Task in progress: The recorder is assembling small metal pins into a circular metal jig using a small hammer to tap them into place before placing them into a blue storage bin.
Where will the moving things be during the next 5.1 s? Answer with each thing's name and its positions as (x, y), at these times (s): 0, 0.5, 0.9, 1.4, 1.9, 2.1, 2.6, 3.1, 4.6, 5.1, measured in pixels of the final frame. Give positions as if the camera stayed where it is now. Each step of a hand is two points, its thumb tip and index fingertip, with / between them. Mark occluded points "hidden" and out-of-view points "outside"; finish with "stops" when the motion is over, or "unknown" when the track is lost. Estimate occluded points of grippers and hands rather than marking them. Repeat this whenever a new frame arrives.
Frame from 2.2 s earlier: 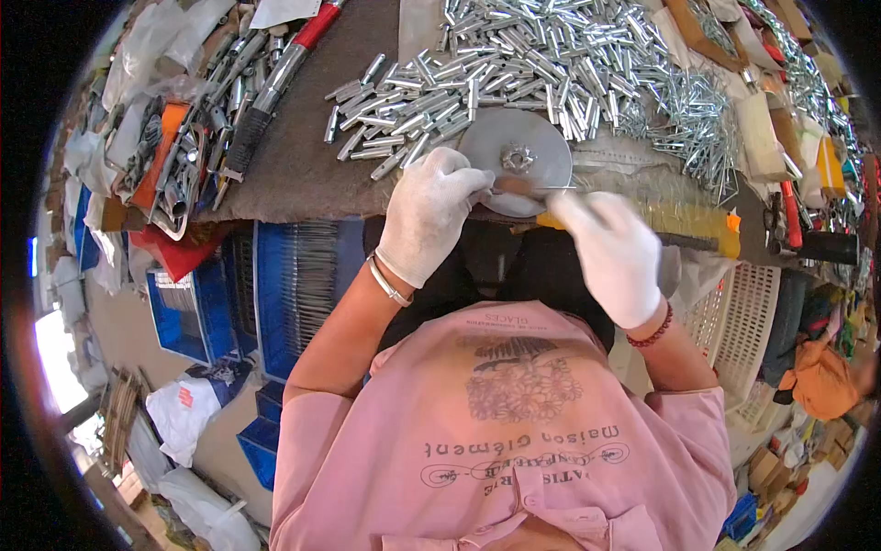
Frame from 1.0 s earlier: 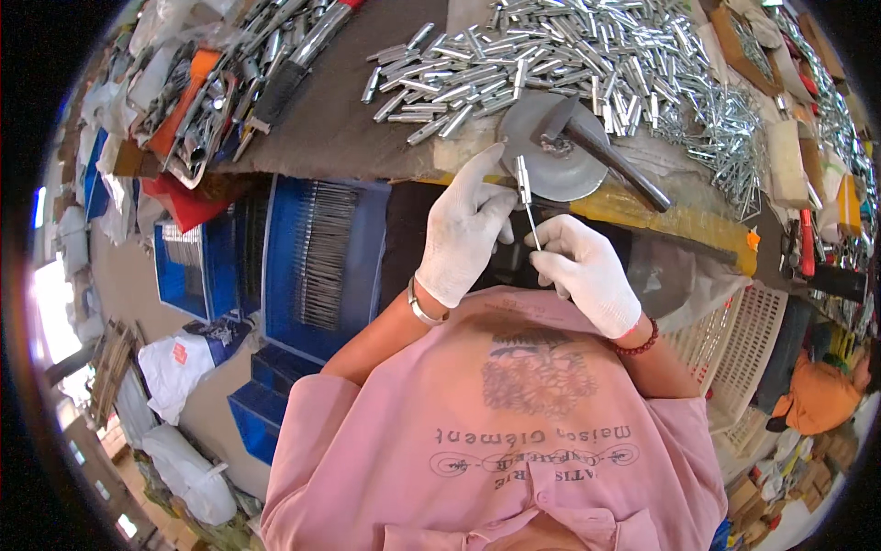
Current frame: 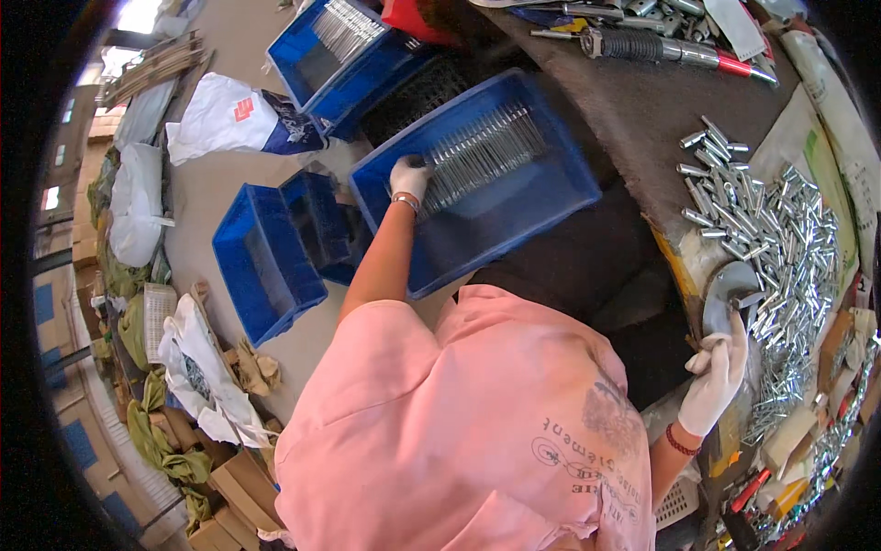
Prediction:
small dark hammer: (746, 311) (746, 311) (746, 311) (746, 311) (746, 311) (746, 311) (746, 311) (746, 311) (746, 311) (743, 348)
silver cylindrical socket: hidden hidden (679, 186) (703, 260) (702, 293) (710, 293) (707, 297) (702, 301) stops
thin silver rod: hidden hidden hidden (754, 381) (711, 329) (710, 318) (710, 310) (712, 331) stops
left hand: (432, 174)/(419, 162) (460, 109)/(453, 101) (673, 194)/(683, 181) (702, 270)/(709, 256) (697, 291)/(708, 287) (701, 294)/(713, 291) (702, 292)/(711, 291) (695, 298)/(705, 298) stops
right hand: (725, 340)/(732, 312) (704, 341)/(713, 314) (693, 366)/(701, 358) (752, 398)/(754, 393) (711, 344)/(715, 338) (713, 331)/(715, 331) (712, 327)/(714, 323) (741, 356)/(747, 351) (713, 344)/(729, 324) (719, 381)/(745, 358)

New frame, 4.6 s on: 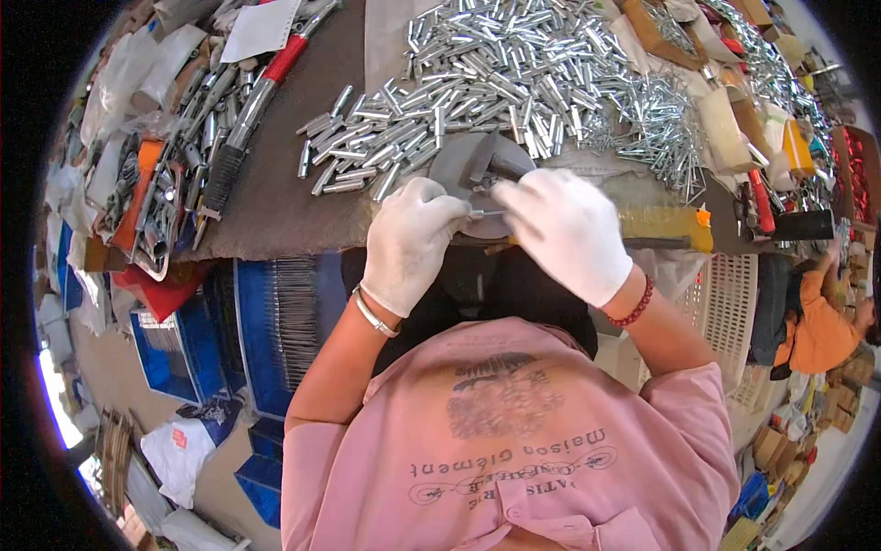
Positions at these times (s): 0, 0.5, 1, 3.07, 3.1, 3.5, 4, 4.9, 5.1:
small dark hammer: (515, 167) (528, 193) (509, 222) (534, 173) stops
silver cylindrical socket: (471, 215) (468, 214) (466, 214) (293, 347) (293, 343) hidden hidden hidden hidden
thin silver rod: (496, 214) (506, 213) (522, 212) (314, 354) (314, 351) hidden hidden hidden hidden
silver cylindrical socket: hidden hidden hidden hidden hidden hidden (370, 172) (476, 201) (473, 202)
left hand: (460, 225)/(463, 215) (461, 220)/(462, 211) (462, 222)/(462, 214) (297, 345)/(288, 347) (297, 342)/(288, 345) (254, 320)/(244, 319) (375, 192)/(367, 154) (471, 216)/(472, 209) (470, 210)/(472, 203)
right hand: (519, 219)/(503, 193) (563, 232)/(541, 196) (553, 255)/(514, 225) (545, 191)/(531, 163) (546, 192)/(533, 163) (528, 217)/(509, 191) (565, 232)/(566, 226) (639, 168)/(638, 162) (631, 156)/(635, 157)

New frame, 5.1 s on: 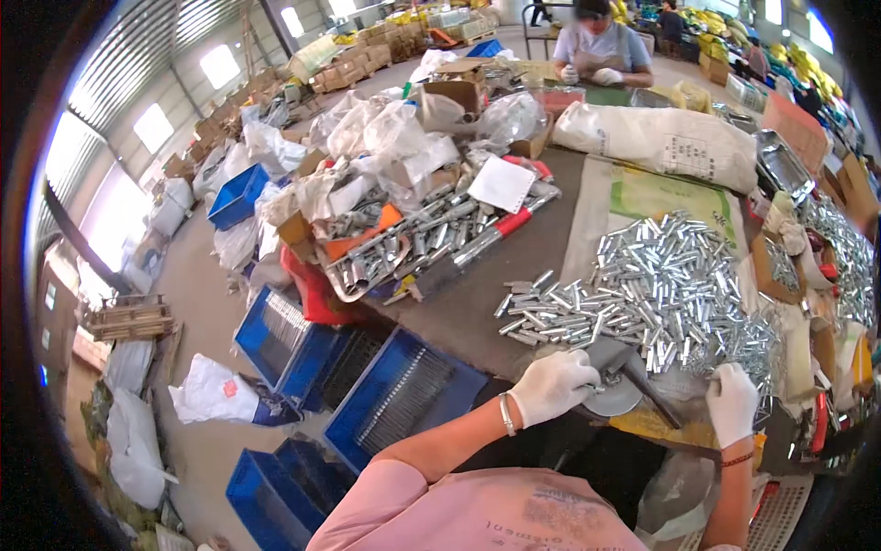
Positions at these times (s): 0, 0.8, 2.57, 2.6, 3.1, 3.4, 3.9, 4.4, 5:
small dark hammer: (644, 386) (644, 386) (644, 386) (644, 386) (644, 386) (644, 386) (644, 386) (637, 365) (611, 408)
thin silver rod: (709, 377) (609, 396) (617, 403) (618, 403) (619, 402) (597, 395) (599, 394) (613, 401) (624, 405)
right hand: (717, 381)/(720, 382) (626, 404)/(629, 405) (696, 372)/(698, 371) (697, 372)/(699, 370) (691, 375)/(692, 371) (603, 389)/(592, 366) (605, 393)/(597, 366) (640, 398)/(642, 367) (629, 436)/(620, 401)

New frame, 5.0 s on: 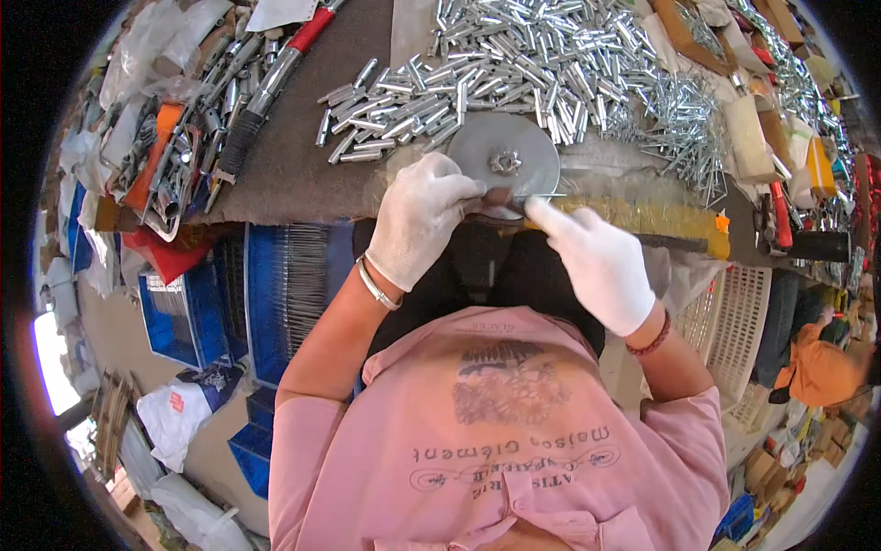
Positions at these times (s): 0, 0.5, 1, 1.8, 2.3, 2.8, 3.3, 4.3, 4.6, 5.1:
small dark hammer: (523, 205) (540, 151) (555, 160) stops
silver cylindrical socket: (480, 197) (482, 198) (483, 196) (301, 320) hidden hidden hidden hidden hidden hidden
thin silver rod: (540, 197) (520, 198) (502, 242) (321, 327) hidden hidden hidden hidden hidden hidden
silver cylindrical socket: hidden hidden hidden hidden hidden (364, 149) (396, 163) (483, 183) (482, 190) (482, 194)
thin silver rod: hidden hidden hidden hidden hidden hidden (653, 155) (506, 186) (498, 192) (519, 195)
left hand: (475, 204)/(477, 193) (475, 208)/(473, 197) (467, 222)/(462, 181) (308, 320)/(299, 319) (298, 326)/(290, 330) (367, 157)/(362, 145) (389, 179)/(390, 170) (472, 195)/(474, 183) (469, 204)/(476, 191) (471, 202)/(475, 191)
right hand: (561, 238)/(532, 195) (561, 185)/(558, 158) (507, 271)/(502, 259) (552, 200)/(540, 160) (546, 207)/(534, 170) (548, 236)/(531, 214) (672, 170)/(665, 164) (530, 188)/(528, 191) (521, 195)/(510, 193) (634, 147)/(632, 143)

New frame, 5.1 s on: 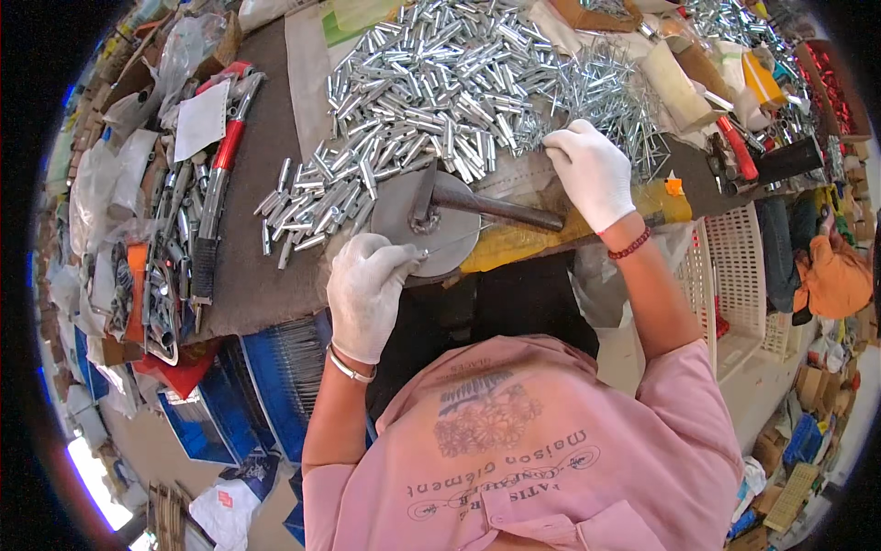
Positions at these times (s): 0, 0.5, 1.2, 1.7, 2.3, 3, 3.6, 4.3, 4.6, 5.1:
silver cylindrical socket: (417, 255) (418, 255) (423, 259) (422, 251) (420, 253) (420, 247) (427, 258) (417, 243) (427, 246) (433, 239)
thin silver rod: (452, 244) (453, 242) (454, 254) (455, 241) (453, 240) (436, 246) (435, 242) (434, 238) (443, 235) (456, 230)
left hand: (411, 265)/(409, 255) (412, 266)/(408, 255) (417, 267)/(415, 261) (417, 258)/(415, 252) (417, 261)/(417, 255) (412, 258)/(414, 247) (416, 266)/(420, 256) (407, 259)/(408, 250) (419, 257)/(419, 253) (422, 249)/(424, 242)
right hand: (556, 149)/(552, 145) (551, 153)/(548, 148) (541, 159)/(543, 160) (524, 160)/(529, 161) (475, 210)/(477, 204) (439, 252)/(439, 249) (452, 258)/(453, 257) (437, 240)/(436, 235) (444, 251)/(439, 249) (494, 226)/(476, 224)

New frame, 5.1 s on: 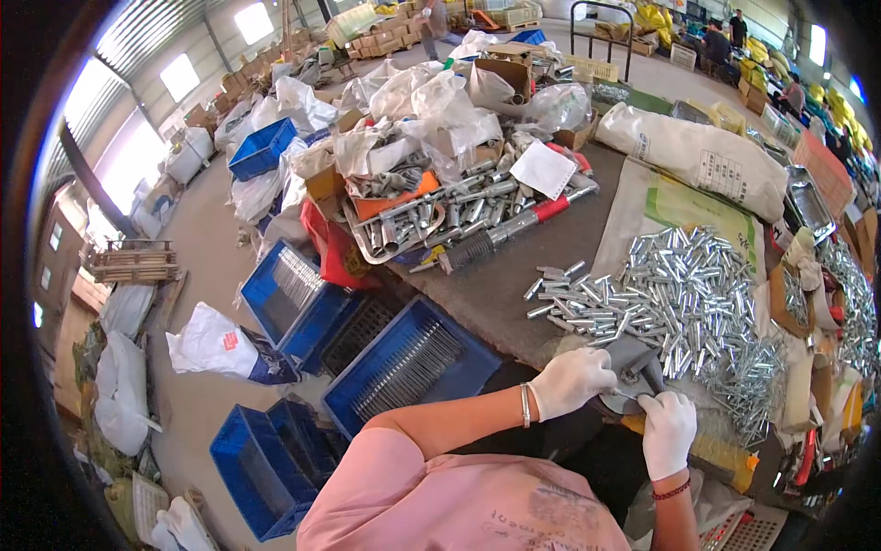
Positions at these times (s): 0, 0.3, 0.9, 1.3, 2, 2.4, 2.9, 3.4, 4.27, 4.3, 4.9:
small dark hammer: (655, 380) (658, 390) (658, 400) (634, 409) (652, 381) stops
silver cylindrical socket: (613, 390) (610, 389) (600, 384) (601, 393) (606, 387) (593, 389) (449, 367) (371, 385) hidden hidden hidden
thin silver rod: (629, 397) (635, 400) (625, 396) (635, 409) (608, 417) (588, 423) (468, 403) (382, 405) hidden hidden hidden
silver cylindrical socket: hidden hidden hidden hidden hidden hidden hidden hidden (527, 321) (541, 323) (578, 341)
left hand: (601, 389)/(607, 387) (600, 389)/(604, 387) (588, 387)/(595, 384) (591, 394)/(600, 388) (589, 393)/(600, 376) (587, 406)/(584, 372) (455, 381)/(447, 366) (377, 387)/(368, 382) (532, 329)/(532, 318) (546, 331)/(548, 319) (570, 342)/(578, 334)
right hand: (648, 412)/(642, 402) (667, 409)/(672, 390) (655, 437)/(664, 404) (639, 446)/(637, 416) (604, 439)/(606, 432) (582, 443)/(581, 437) (628, 414)/(627, 392) (645, 401)/(640, 385) (618, 422)/(611, 408) (619, 425)/(612, 412) (679, 439)/(683, 431)

